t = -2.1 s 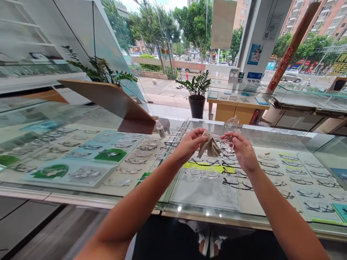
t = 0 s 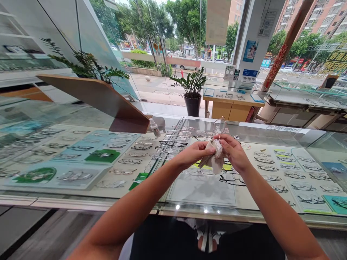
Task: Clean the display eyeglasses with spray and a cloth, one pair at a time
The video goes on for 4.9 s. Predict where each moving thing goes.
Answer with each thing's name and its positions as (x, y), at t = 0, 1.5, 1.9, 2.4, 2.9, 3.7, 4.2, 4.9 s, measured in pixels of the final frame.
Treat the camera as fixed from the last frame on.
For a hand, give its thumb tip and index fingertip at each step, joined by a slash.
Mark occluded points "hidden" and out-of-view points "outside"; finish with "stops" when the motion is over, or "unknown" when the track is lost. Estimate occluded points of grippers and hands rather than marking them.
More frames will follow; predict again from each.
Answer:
beige cleaning cloth: (213, 157) (210, 148) (208, 145) (206, 143) (206, 145) (211, 151) (213, 154) (212, 157)
thin round-rimmed eyeglasses: (220, 135) (211, 134) (210, 130) (205, 129) (207, 131) (215, 139) (218, 140) (217, 141)
left hand: (217, 149)/(216, 154) (208, 137)/(210, 142) (208, 135)/(207, 140) (212, 139)/(211, 138) (209, 135)/(209, 143) (219, 149)/(216, 151) (221, 151)/(218, 154) (218, 148)/(217, 148)
right hand: (220, 140)/(214, 138) (258, 126)/(257, 142) (250, 139)/(254, 144) (252, 140)/(253, 141) (250, 135)/(250, 144) (218, 141)/(216, 142) (219, 143)/(217, 143) (216, 145)/(214, 145)

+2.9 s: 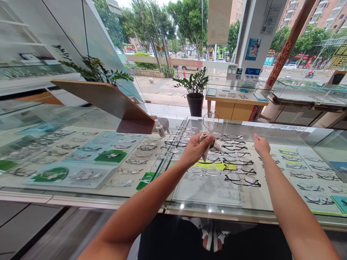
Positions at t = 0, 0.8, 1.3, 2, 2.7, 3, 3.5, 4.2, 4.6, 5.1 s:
beige cleaning cloth: (210, 145) (215, 151) (217, 154) (217, 156) (219, 156) (218, 157) (210, 147) (209, 153) (210, 151) (210, 149)
thin round-rimmed eyeglasses: (211, 131) (219, 139) (222, 139) (221, 141) (222, 140) (223, 141) (221, 145) (218, 148) stops
left hand: (213, 135)/(213, 143) (224, 149)/(220, 151) (225, 151)/(222, 153) (223, 147)/(222, 148) (224, 152)/(222, 150) (222, 144)/(219, 154) (208, 130)/(211, 142) (219, 148)/(216, 145) (217, 141)/(213, 145) (217, 143)/(217, 141)
right hand: (254, 135)/(254, 143) (223, 141)/(221, 141) (223, 143)/(221, 143) (221, 145)/(219, 145) (223, 142)/(220, 144) (222, 143)/(220, 144) (223, 143)/(222, 148) (220, 148)/(222, 152) stops

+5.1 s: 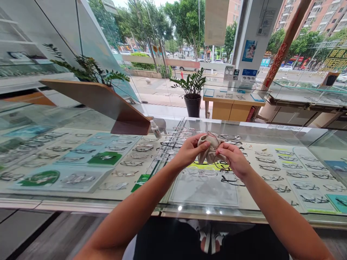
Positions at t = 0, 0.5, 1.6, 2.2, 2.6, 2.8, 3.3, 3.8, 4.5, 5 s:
beige cleaning cloth: (207, 149) (207, 153) (205, 156) (205, 158) (207, 155) (207, 154) (208, 151) (206, 152) (206, 155) (203, 144)
thin round-rimmed eyeglasses: (215, 150) (215, 151) (212, 158) (214, 159) (215, 155) (215, 154) (215, 154) (212, 158) (211, 160) (225, 143)
left hand: (213, 143)/(214, 142) (217, 150)/(213, 148) (213, 142)/(207, 152) (213, 143)/(208, 151) (215, 151)/(213, 145) (215, 150)/(213, 143) (215, 151)/(213, 147) (209, 139)/(206, 151) (214, 143)/(208, 148) (194, 124)/(200, 129)
right hand: (216, 149)/(218, 153) (215, 151)/(216, 156) (209, 157)/(210, 161) (211, 158)/(213, 163) (214, 154)/(214, 158) (214, 154)/(214, 158) (212, 154)/(214, 156) (210, 157)/(208, 159) (210, 157)/(206, 159) (226, 142)/(226, 148)

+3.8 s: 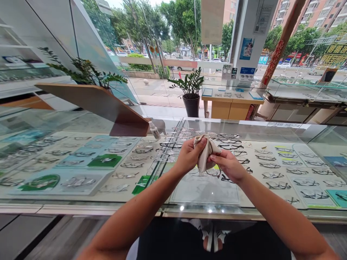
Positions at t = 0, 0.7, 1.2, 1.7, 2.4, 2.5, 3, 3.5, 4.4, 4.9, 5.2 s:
beige cleaning cloth: (205, 152) (205, 154) (203, 143) (203, 142) (199, 148) (200, 150) (201, 148) (188, 116) (184, 97) stops
thin round-rimmed eyeglasses: (211, 157) (211, 159) (224, 141) (231, 140) (220, 147) (221, 148) (220, 145) (225, 112) (236, 90) (232, 91) (232, 90)
left hand: (208, 138)/(206, 150) (213, 142)/(207, 147) (192, 124)/(199, 128) (195, 125)/(198, 127) (216, 153)/(211, 133) (217, 154)/(214, 135) (217, 154)/(210, 138) (217, 120)/(195, 100) (218, 107)/(207, 77) (216, 103)/(203, 71) (218, 102)/(205, 69)
right hand: (209, 156)/(208, 158) (210, 157)/(206, 158) (225, 141)/(226, 147) (232, 136)/(233, 142) (224, 150)/(226, 155) (223, 151)/(226, 156) (227, 143)/(223, 149) (253, 119)/(244, 107) (253, 111)/(266, 81) (251, 106)/(258, 86) (250, 106)/(256, 87)

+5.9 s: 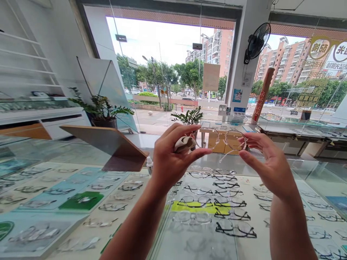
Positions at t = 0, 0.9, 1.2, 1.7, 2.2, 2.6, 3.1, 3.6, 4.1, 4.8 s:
beige cleaning cloth: (185, 144) (188, 145) (184, 140) (188, 139) (188, 141) (187, 142) (190, 140) stops
right hand: (239, 150)/(240, 135) (237, 151)/(237, 138) (236, 150)/(242, 135) (236, 149)/(244, 133) (233, 148)/(235, 135) (233, 148)/(237, 135) (235, 147)/(243, 133) (235, 146)/(239, 132) (232, 147)/(234, 134) (231, 148)/(232, 137)

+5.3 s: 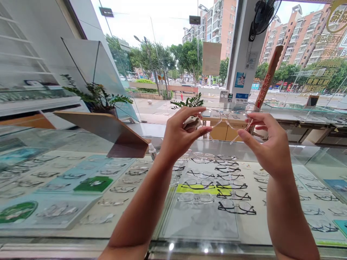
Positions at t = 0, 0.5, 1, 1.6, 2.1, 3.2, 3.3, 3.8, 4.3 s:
left hand: (214, 127)/(207, 110) (214, 125)/(207, 110) (217, 127)/(207, 107) (217, 126)/(206, 112) (216, 128)/(205, 112) (218, 126)/(206, 107) (217, 125)/(205, 108) (219, 129)/(203, 109) (213, 123)/(194, 99)
right hand: (238, 128)/(245, 115) (239, 128)/(247, 113) (239, 128)/(244, 114) (238, 129)/(241, 117) (238, 129)/(242, 114) (257, 113)/(240, 118) (257, 113)/(240, 120) (246, 116)/(238, 122) (250, 117)/(239, 112)

